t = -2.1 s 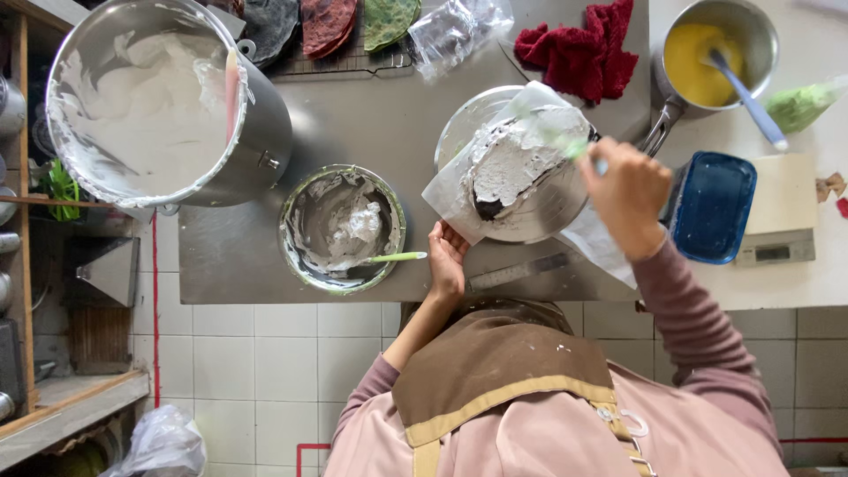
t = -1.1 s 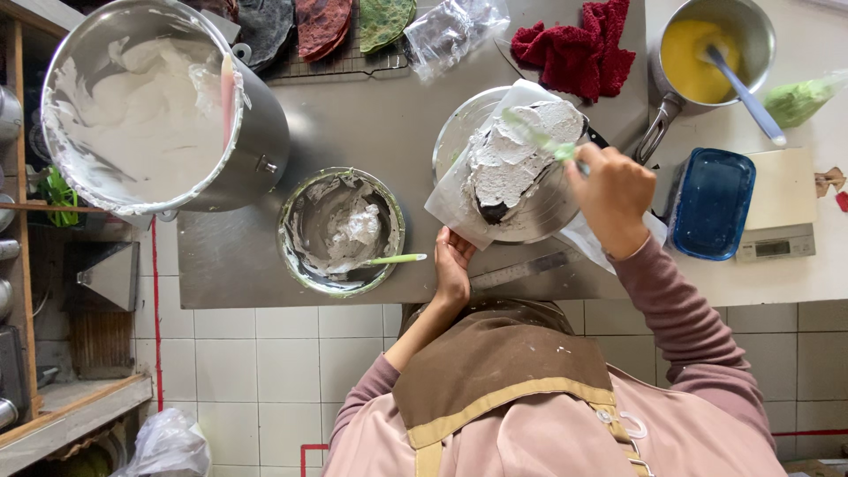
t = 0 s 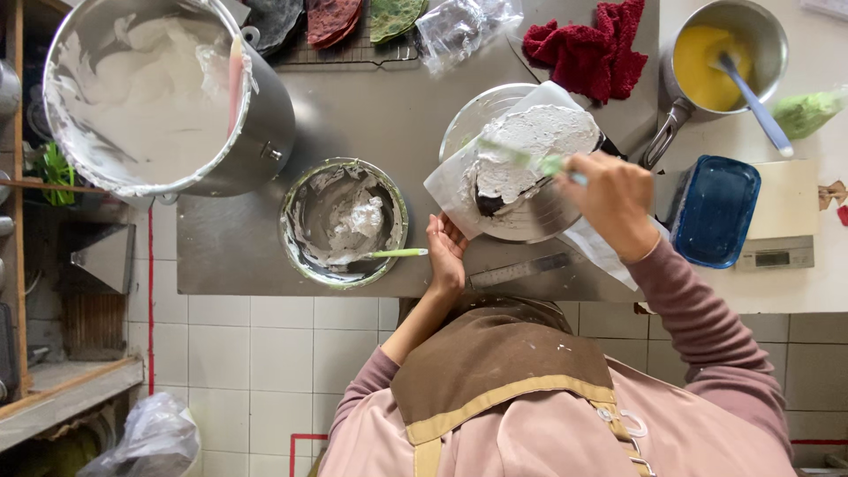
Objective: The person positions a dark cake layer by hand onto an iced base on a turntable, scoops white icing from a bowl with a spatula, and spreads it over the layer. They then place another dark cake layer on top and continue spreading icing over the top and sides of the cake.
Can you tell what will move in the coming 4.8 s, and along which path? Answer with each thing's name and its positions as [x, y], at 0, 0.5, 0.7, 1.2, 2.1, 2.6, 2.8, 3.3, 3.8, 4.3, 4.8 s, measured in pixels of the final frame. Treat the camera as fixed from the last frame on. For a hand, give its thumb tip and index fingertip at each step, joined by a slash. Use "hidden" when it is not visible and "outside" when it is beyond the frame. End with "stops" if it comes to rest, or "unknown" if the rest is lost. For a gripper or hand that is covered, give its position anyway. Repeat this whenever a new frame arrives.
offset icing spatula with green-blue handle: [537, 162] [532, 183] [539, 195] [542, 196] [534, 198] [509, 150] [512, 102] [493, 123] hidden hidden hidden
white-iced half cake on parchment: [530, 151] [529, 150] [530, 152] [531, 149] [528, 148] [515, 147] [522, 148] [522, 156] [495, 178] [509, 162] [487, 177]
right hand: [550, 182]/[562, 174] [554, 194]/[567, 189] [550, 213]/[558, 205] [562, 205]/[574, 203] [553, 211]/[563, 210] [555, 132]/[551, 136] [550, 85]/[550, 84] [520, 96]/[524, 98] [487, 156]/[494, 154] [513, 113]/[513, 103] [487, 147]/[497, 150]

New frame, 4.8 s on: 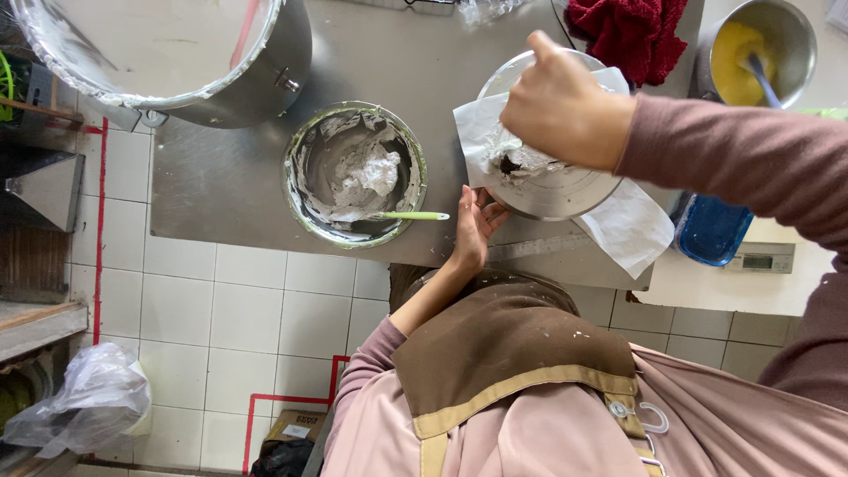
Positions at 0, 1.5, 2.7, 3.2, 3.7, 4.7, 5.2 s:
offset icing spatula with green-blue handle: hidden hidden hidden hidden hidden [442, 174] [468, 163]
white-iced half cake on parchment: [522, 155] [547, 147] [583, 119] [555, 141] [564, 130] [580, 118] [581, 128]
left hand: [464, 190]/[496, 180] [467, 190]/[494, 184] [460, 183]/[484, 173] [465, 189]/[492, 181] [468, 190]/[497, 186] [488, 200]/[489, 179] [477, 207]/[438, 180]
right hand: [548, 121]/[559, 126] [568, 102]/[569, 99] [553, 153]/[558, 144] [578, 98]/[576, 90] [597, 66]/[600, 60] [486, 164]/[462, 152] [509, 170]/[497, 157]

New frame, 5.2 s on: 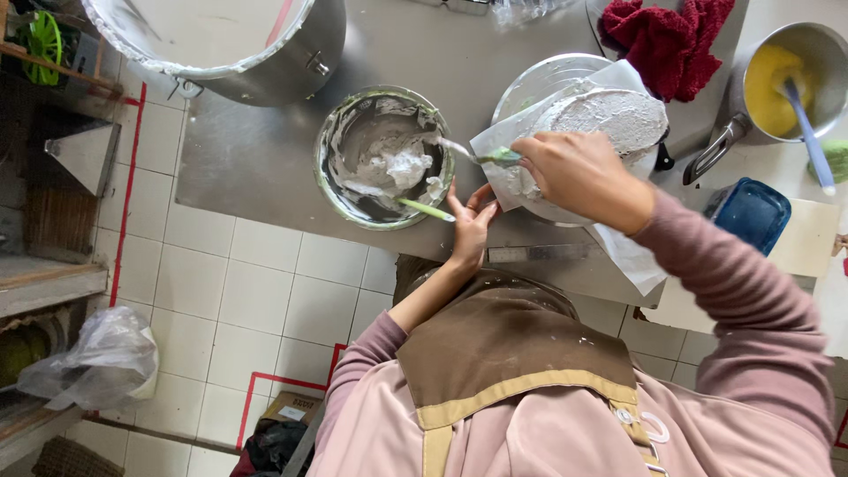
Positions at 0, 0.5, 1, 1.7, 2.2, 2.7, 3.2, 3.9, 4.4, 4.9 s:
offset icing spatula with green-blue handle: [488, 156] [479, 190] [651, 84] [668, 78] [603, 67] [516, 109] [540, 139] [538, 141] [537, 143] hidden
round metal cake turntable: [575, 139] [575, 139] [580, 143] [593, 134] [593, 133] [585, 135] [573, 129] stops
white-iced half cake on parchment: [604, 122] [604, 122] [600, 137] [617, 123] [617, 119] [602, 127] [560, 136] [602, 117] [565, 148] [575, 142]
small metal icing bowl: [384, 158] [384, 141] [389, 134] stops
left hand: [492, 204]/[457, 174] [469, 205]/[434, 186] [485, 184]/[506, 175] [489, 175]/[509, 166] [490, 171]/[509, 164] [498, 178]/[505, 165] [486, 171]/[501, 163] [484, 173]/[505, 167] [487, 179]/[512, 177] [474, 181]/[503, 175]
right hand: [527, 167]/[517, 153] [512, 204]/[514, 196] [701, 103]/[681, 76] [753, 67]/[711, 73] [658, 75]/[638, 55] [553, 94]/[554, 97] [595, 126]/[600, 122] [575, 154]/[588, 150] [594, 122]/[603, 114] [601, 106]/[610, 103]

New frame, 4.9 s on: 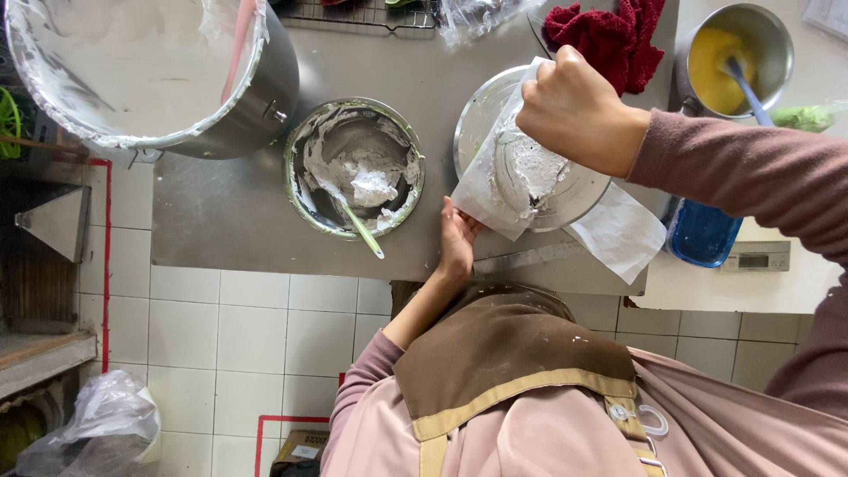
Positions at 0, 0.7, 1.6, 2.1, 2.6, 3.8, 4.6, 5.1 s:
offset icing spatula with green-blue handle: hidden hidden hidden hidden hidden [504, 114] [529, 85] [488, 123]
white-iced half cake on parchment: [533, 159] [536, 161] [541, 161] [546, 155] [541, 144] [533, 150] [541, 146] [528, 154]
left hand: [445, 202]/[474, 190] [442, 201]/[479, 196] [447, 198]/[483, 196] [460, 205]/[494, 208] [482, 209]/[514, 211] [438, 202]/[478, 189] [448, 200]/[483, 185] [453, 200]/[480, 184]
right hand: [554, 118]/[561, 114] [557, 110]/[564, 107] [549, 110]/[556, 102] [543, 96]/[550, 88] [545, 68]/[548, 55] [531, 95]/[535, 90] [552, 69]/[570, 75] [527, 112]/[523, 104]

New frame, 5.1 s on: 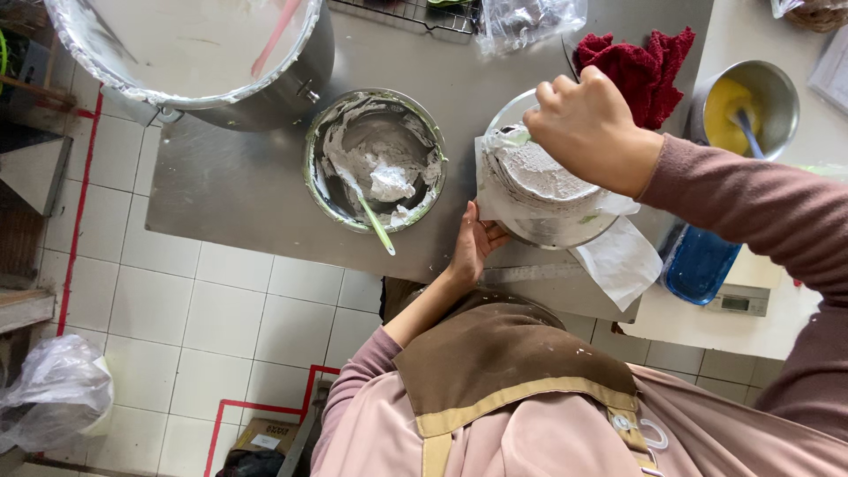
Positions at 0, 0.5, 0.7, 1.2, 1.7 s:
offset icing spatula with green-blue handle: [519, 134] [506, 140] [501, 143] [500, 145] hidden
right hand: [560, 129]/[556, 120] [551, 131]/[557, 128] [549, 141]/[555, 138] [547, 145]/[550, 142] [545, 134]/[550, 129]

